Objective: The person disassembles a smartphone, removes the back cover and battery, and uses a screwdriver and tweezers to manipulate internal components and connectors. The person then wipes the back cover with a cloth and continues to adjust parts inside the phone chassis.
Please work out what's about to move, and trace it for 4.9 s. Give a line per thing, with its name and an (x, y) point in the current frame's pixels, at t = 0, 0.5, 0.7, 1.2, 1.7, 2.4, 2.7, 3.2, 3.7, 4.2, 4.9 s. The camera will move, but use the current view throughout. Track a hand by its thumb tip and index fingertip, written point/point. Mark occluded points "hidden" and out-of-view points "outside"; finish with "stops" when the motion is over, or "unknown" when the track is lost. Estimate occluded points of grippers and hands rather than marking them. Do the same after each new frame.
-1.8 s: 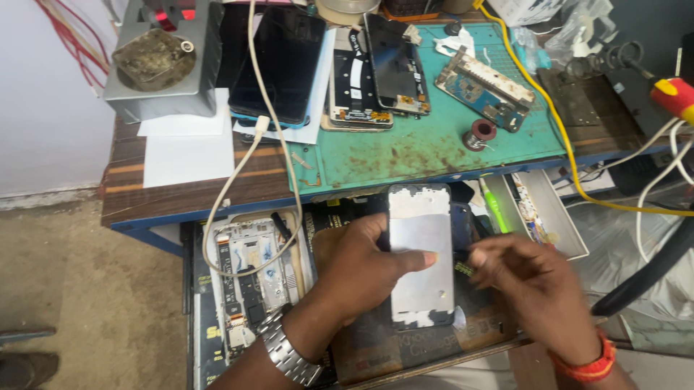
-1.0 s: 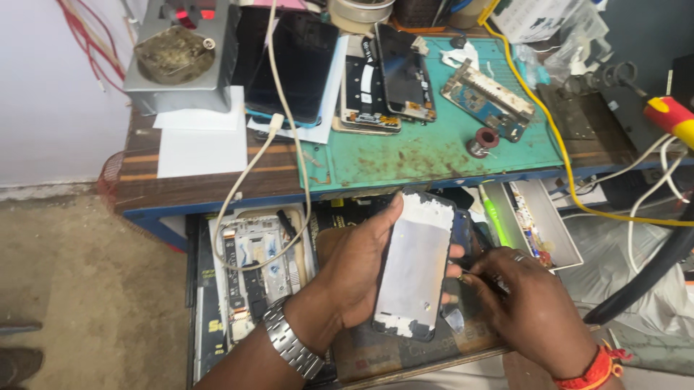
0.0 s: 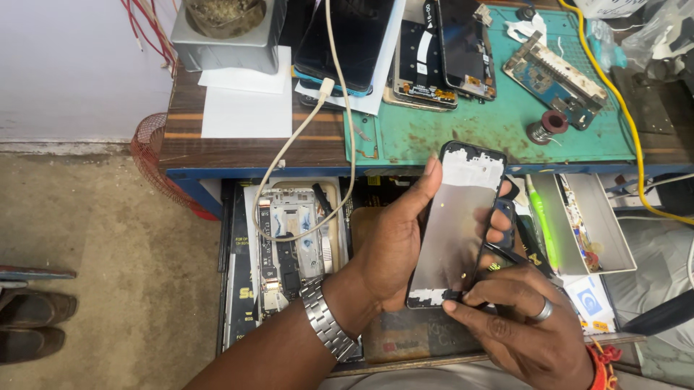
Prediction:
smartphone chassis with silver plate: (457, 226) (453, 232) (452, 225) (435, 238) (419, 258) (414, 268) (419, 268) (420, 265) (420, 265) (427, 273) (424, 268)
dark metal tweezers: (507, 257) (515, 261) (510, 259) (488, 256) (472, 273) (500, 267) (512, 264) (531, 260) (582, 256) (537, 271) (448, 228)
dark blue phone back cover: (506, 222) (506, 222) (506, 222) (506, 222) (506, 222) (462, 202) (484, 201) (492, 198) stops
left hand: (429, 150)/(505, 192) (432, 164)/(498, 201) (429, 162)/(495, 199) (478, 209)/(472, 229) (442, 231)/(423, 222) (392, 237)/(399, 200) (406, 237)/(399, 192) (423, 245)/(401, 212) (424, 240)/(400, 211) (410, 228)/(396, 203) (402, 257)/(382, 211)
right hand: (465, 323)/(452, 306) (433, 319)/(415, 310) (443, 314)/(434, 302) (474, 303)/(486, 269) (455, 279)/(463, 254) (480, 245)/(479, 186) (495, 238)/(510, 185) (523, 270)/(527, 245) (580, 256)/(576, 240) (497, 287)/(493, 278) (421, 228)/(413, 213)

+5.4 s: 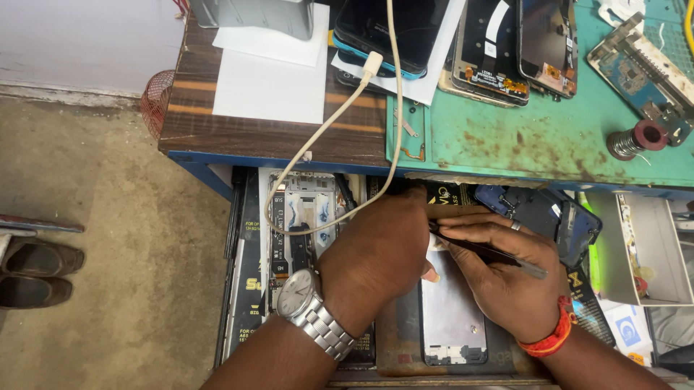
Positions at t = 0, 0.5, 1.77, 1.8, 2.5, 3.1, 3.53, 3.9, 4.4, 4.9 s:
dark metal tweezers: (490, 253) (492, 253) (494, 255) (493, 253) (491, 252) (488, 253) (496, 261) (497, 260) (495, 271) (500, 314)
left hand: (429, 279)/(411, 223) (428, 276)/(411, 213) (428, 278)/(414, 230) (429, 278)/(415, 229) (414, 223)/(412, 224) (411, 219)/(405, 221) (411, 216)/(409, 220) (415, 219)/(408, 225) (417, 222)/(411, 225) (438, 220)/(411, 220)
right hand: (449, 242)/(443, 229) (452, 243)/(444, 233) (452, 248)/(441, 243) (453, 246)/(443, 240) (448, 244)/(441, 240) (447, 248)/(441, 247) (452, 252)/(443, 252) (454, 254)/(447, 254) (461, 267)/(445, 266) (451, 305)/(443, 307)

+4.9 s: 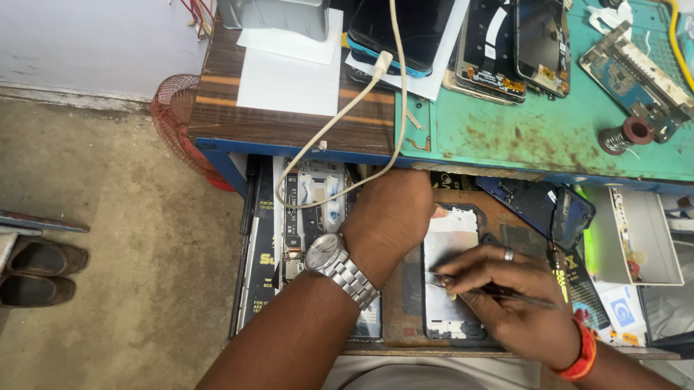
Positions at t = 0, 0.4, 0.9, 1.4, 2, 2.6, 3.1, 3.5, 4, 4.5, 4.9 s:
dark metal tweezers: (499, 294) (498, 317) (496, 314) (490, 307) (489, 326) (486, 327) (490, 331) (491, 333) (487, 334) (490, 333) (486, 327)
left hand: (440, 210)/(415, 211) (437, 211)/(416, 208) (441, 212)/(420, 205) (452, 238)/(421, 212) (447, 235)/(420, 211) stops
right hand: (453, 287)/(446, 289) (453, 308)/(448, 311) (463, 313)/(451, 312) (454, 303)/(446, 299) (457, 321)/(445, 314) (452, 321)/(441, 317) (453, 322)/(441, 318) (451, 325)/(445, 320) (451, 329)/(443, 328) (447, 332)/(441, 332) (455, 335)/(448, 338)

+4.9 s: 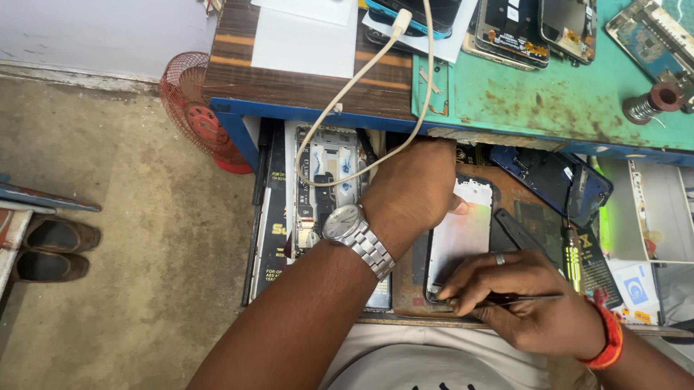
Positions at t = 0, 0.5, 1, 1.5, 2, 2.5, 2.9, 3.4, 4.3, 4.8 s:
smartphone chassis with silver plate: (461, 239) (461, 241) (470, 242) (483, 222) (471, 217) (461, 216) (461, 217) (462, 219) (462, 218) (467, 217)
dark metal tweezers: (503, 301) (510, 297) (575, 296) (548, 322) (559, 260) (477, 213) (477, 214) (480, 216) (479, 221) (489, 234)
left hand: (461, 208)/(440, 178) (468, 209)/(446, 179) (478, 209)/(449, 200) (470, 215)/(504, 184) (442, 196)/(436, 190) (423, 186)/(429, 190) (416, 190)/(418, 192) (416, 194)/(419, 191) (427, 197)/(416, 192) (422, 188)/(418, 187)
right hand: (470, 309)/(464, 312) (481, 304)/(458, 308) (540, 273)/(533, 255) (506, 286)/(505, 259) (490, 266)/(477, 255) (440, 217)/(433, 204) (439, 218)/(431, 203) (441, 219)/(433, 205) (446, 222)/(434, 210) (437, 237)/(437, 234)

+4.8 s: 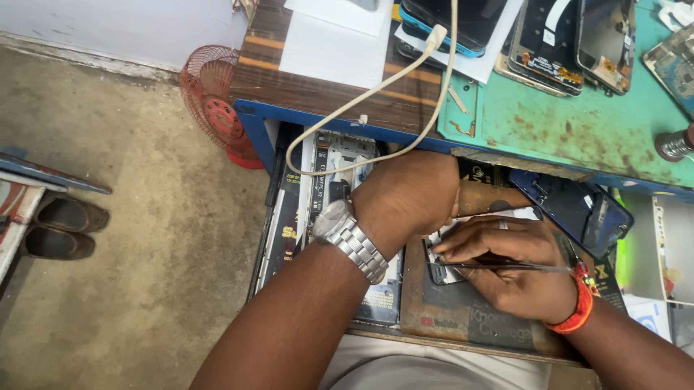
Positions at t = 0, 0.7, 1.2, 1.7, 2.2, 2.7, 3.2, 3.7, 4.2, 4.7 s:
smartphone chassis with silver plate: (484, 245) (483, 245) (483, 246) (483, 247) (484, 246) (483, 247) (484, 248) (483, 243) (481, 243) (497, 266)
dark metal tweezers: (505, 266) (509, 281) (509, 280) (508, 282) (509, 282) (509, 284) (515, 281) (526, 262) (546, 280) (616, 300)
left hand: (438, 210)/(434, 208) (427, 209)/(429, 205) (427, 208)/(429, 204) (431, 211)/(433, 204) (432, 214)/(434, 208) (435, 214)/(434, 209) (435, 215)/(434, 211) (428, 219)/(439, 215) (451, 198)/(444, 193) (462, 190)/(455, 189)
right hand: (451, 262)/(451, 260) (460, 279)/(455, 276) (460, 276)/(456, 273) (460, 278)/(459, 276) (459, 286)/(459, 284) (461, 290)/(460, 289) (463, 290)/(463, 290) (496, 276)/(475, 275) (487, 280)/(525, 223) (591, 254)/(538, 266)

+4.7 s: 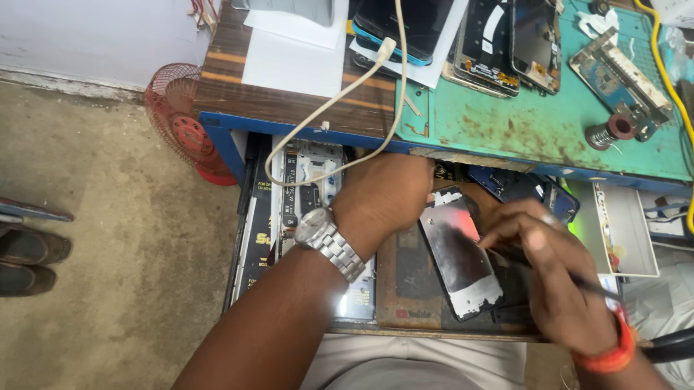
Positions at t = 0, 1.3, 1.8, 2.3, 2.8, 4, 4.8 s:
dark metal tweezers: (555, 271) (480, 219) (485, 223) (488, 229) (492, 239) (510, 287) (521, 305)
left hand: (424, 188)/(418, 188) (420, 195)/(416, 201) (420, 194)/(419, 194) (414, 190)/(415, 186) (418, 201)/(414, 193) (422, 206)/(414, 204) (416, 206)/(419, 198)
right hand: (533, 233)/(493, 249) (444, 222)/(442, 213) (445, 227)/(445, 220) (448, 232)/(447, 229) (456, 240)/(453, 235) (474, 288)/(469, 283) (489, 316)/(484, 313)

